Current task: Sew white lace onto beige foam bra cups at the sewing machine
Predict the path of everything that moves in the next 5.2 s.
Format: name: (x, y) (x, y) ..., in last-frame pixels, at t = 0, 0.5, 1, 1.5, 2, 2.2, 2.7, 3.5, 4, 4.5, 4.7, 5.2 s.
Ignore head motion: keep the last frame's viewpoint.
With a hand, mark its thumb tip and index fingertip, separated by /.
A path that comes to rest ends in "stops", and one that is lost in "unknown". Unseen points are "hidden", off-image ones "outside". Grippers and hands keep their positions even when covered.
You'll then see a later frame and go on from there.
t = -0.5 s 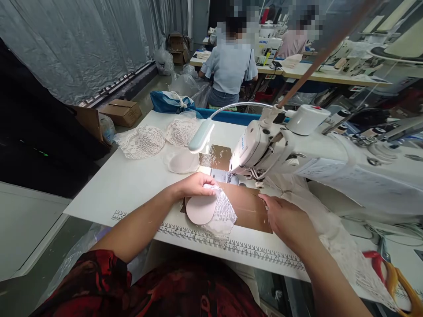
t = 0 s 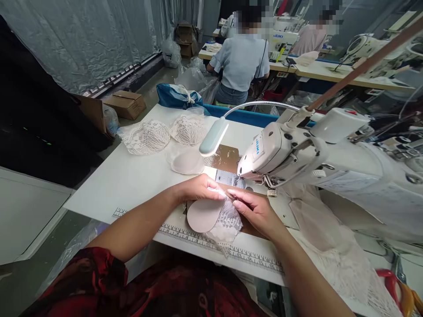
beige foam bra cup with white lace: (214, 220) (216, 222) (215, 228) (214, 231) (225, 238) (228, 238) (224, 237) (226, 237) (234, 257) (250, 251) stops
beige foam bra cup with white lace: (186, 160) (186, 160) (186, 160) (186, 160) (186, 160) (186, 160) (186, 160) (186, 160) (192, 185) (209, 205) (210, 207) (211, 222)
small dark thread snips: (231, 196) (229, 200) (227, 202) (229, 204) (235, 205) (240, 208) (237, 204) (237, 196) (225, 223) (237, 201) stops
left hand: (226, 198)/(225, 200) (230, 204)/(220, 208) (230, 209)/(220, 210) (222, 211)/(227, 206) (221, 202)/(232, 189) (220, 206)/(216, 202) (230, 207)/(231, 209) (229, 209)/(223, 210) (206, 178)/(204, 175) (226, 190)/(223, 190) (225, 195)/(229, 183) (230, 207)/(226, 205)
right hand: (234, 201)/(226, 191) (230, 203)/(226, 201) (228, 205)/(225, 204) (226, 206)/(223, 199) (226, 206)/(227, 209) (231, 208)/(227, 210) (239, 208)/(231, 202) (236, 203)/(234, 196) (229, 227)/(221, 227) (229, 201)/(229, 204) stops

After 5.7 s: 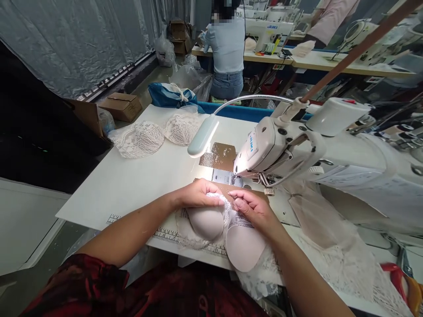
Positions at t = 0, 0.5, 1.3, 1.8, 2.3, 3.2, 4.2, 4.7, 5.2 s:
beige foam bra cup with white lace: (247, 252) (247, 251) (253, 262) (253, 262) (253, 262) (253, 262) (228, 235) (175, 129) (182, 133)
beige foam bra cup with white lace: (204, 221) (205, 224) (209, 223) (211, 223) (208, 221) (207, 227) (183, 245) (129, 134) (131, 138)
small dark thread snips: (233, 201) (233, 202) (235, 201) (241, 198) (236, 203) (234, 199) (244, 229) (179, 136) (231, 201)
beige foam bra cup with white lace: (225, 191) (234, 204) (222, 225) (222, 222) hidden hidden hidden hidden hidden
left hand: (225, 203)/(223, 205) (228, 208)/(216, 212) (216, 203)/(222, 192) (225, 206)/(221, 206) (227, 202)/(223, 204) (226, 198)/(222, 203) (195, 236)/(193, 223) (128, 132)/(135, 127) (156, 151)/(151, 132)
right hand: (236, 200)/(229, 194) (227, 203)/(225, 205) (224, 202)/(222, 202) (231, 198)/(227, 192) (228, 204)/(224, 200) (229, 198)/(227, 200) (238, 227)/(232, 210) (183, 143)/(177, 129) (237, 200)/(221, 190)

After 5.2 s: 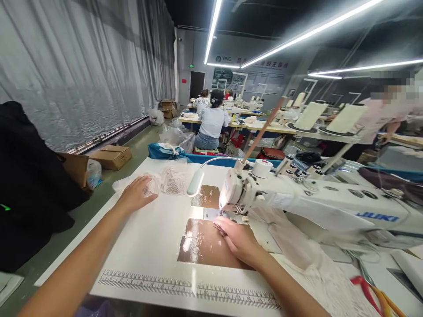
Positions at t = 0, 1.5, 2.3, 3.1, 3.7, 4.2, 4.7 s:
small dark thread snips: (221, 230) (300, 266) (199, 261) (274, 251) stops
beige foam bra cup with white lace: hidden hidden (192, 239) (201, 243) (206, 258) (260, 287) (206, 263)
beige foam bra cup with white lace: hidden hidden (176, 301) (126, 258) (126, 258) (131, 256) (124, 242)
left hand: (156, 195)/(152, 180) (210, 273)/(223, 292) (196, 284)/(194, 271) (181, 254)/(189, 254) (186, 279)/(194, 255) (138, 256)/(149, 241) (162, 296)/(175, 256)
right hand: (226, 232)/(212, 225) (297, 262)/(289, 253) (200, 265)/(198, 272) (234, 262)/(232, 252) (207, 256)/(205, 251) (272, 273)/(268, 259) (201, 309)/(201, 304)

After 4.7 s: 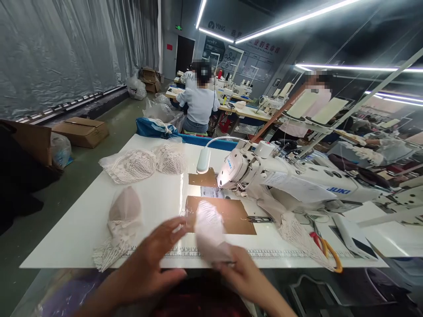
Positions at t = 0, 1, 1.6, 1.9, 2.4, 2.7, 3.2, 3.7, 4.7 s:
beige foam bra cup with white lace: (211, 232) (203, 259) (204, 244) (209, 238) (213, 226) (222, 224) (216, 242) (216, 251) (219, 253)
left hand: (174, 262)/(187, 228) (193, 273)/(202, 247) (193, 232)/(197, 238) (197, 230)/(199, 248) (218, 243)/(217, 228) (210, 259)/(205, 269) (215, 248)/(213, 249) (216, 239)/(215, 236) (216, 236)/(214, 242)
right hand: (210, 267)/(209, 263) (201, 262)/(195, 252) (222, 231)/(211, 239) (218, 236)/(212, 240) (221, 229)/(220, 240) (234, 219)/(233, 224) (220, 232)/(220, 240) (218, 232)/(220, 241) (220, 234)/(216, 236)

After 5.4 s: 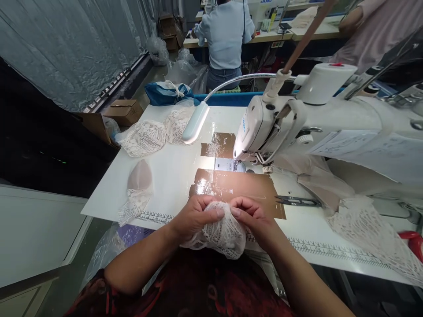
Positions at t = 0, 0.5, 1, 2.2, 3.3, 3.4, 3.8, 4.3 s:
beige foam bra cup with white lace: (221, 230) (214, 175) (223, 185) (216, 166) (143, 185) stops
beige foam bra cup with white lace: (137, 189) (137, 189) (137, 189) (137, 189) (141, 195) (137, 196) (189, 199) (198, 201)
left hand: (223, 209)/(217, 213) (229, 180)/(225, 185) (232, 181)/(237, 178) (229, 174)/(231, 162) (130, 194)/(129, 199) (128, 198)/(131, 201) (177, 228)/(176, 236) (193, 229)/(187, 243)
right hand: (233, 208)/(232, 212) (250, 186)/(242, 186) (247, 187)/(234, 186) (244, 181)/(235, 173) (231, 200)/(226, 189) (216, 209)/(211, 195) (195, 206)/(187, 187) (212, 208)/(206, 178)

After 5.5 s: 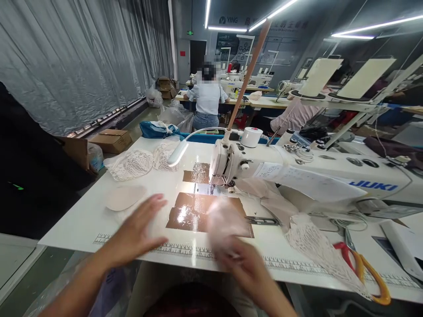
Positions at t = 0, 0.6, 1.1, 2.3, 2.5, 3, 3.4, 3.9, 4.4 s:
beige foam bra cup with white lace: (227, 229) (196, 242) (187, 252) (197, 253) (191, 253) (191, 253) (189, 255) (195, 253) (176, 213)
left hand: (162, 238)/(166, 206) (181, 277)/(201, 226) (177, 244)/(180, 242) (180, 249)/(183, 212) (193, 255)/(192, 242) (192, 248)/(190, 249) (192, 246)/(194, 240) (197, 237)/(198, 239) (168, 191)/(165, 197)
right hand: (211, 271)/(210, 268) (200, 246)/(200, 243) (208, 235)/(213, 234) (199, 247)/(201, 245) (196, 245)/(197, 250) (195, 241)/(198, 243) (197, 236)/(200, 243) (200, 234)/(202, 238) (225, 217)/(224, 216)

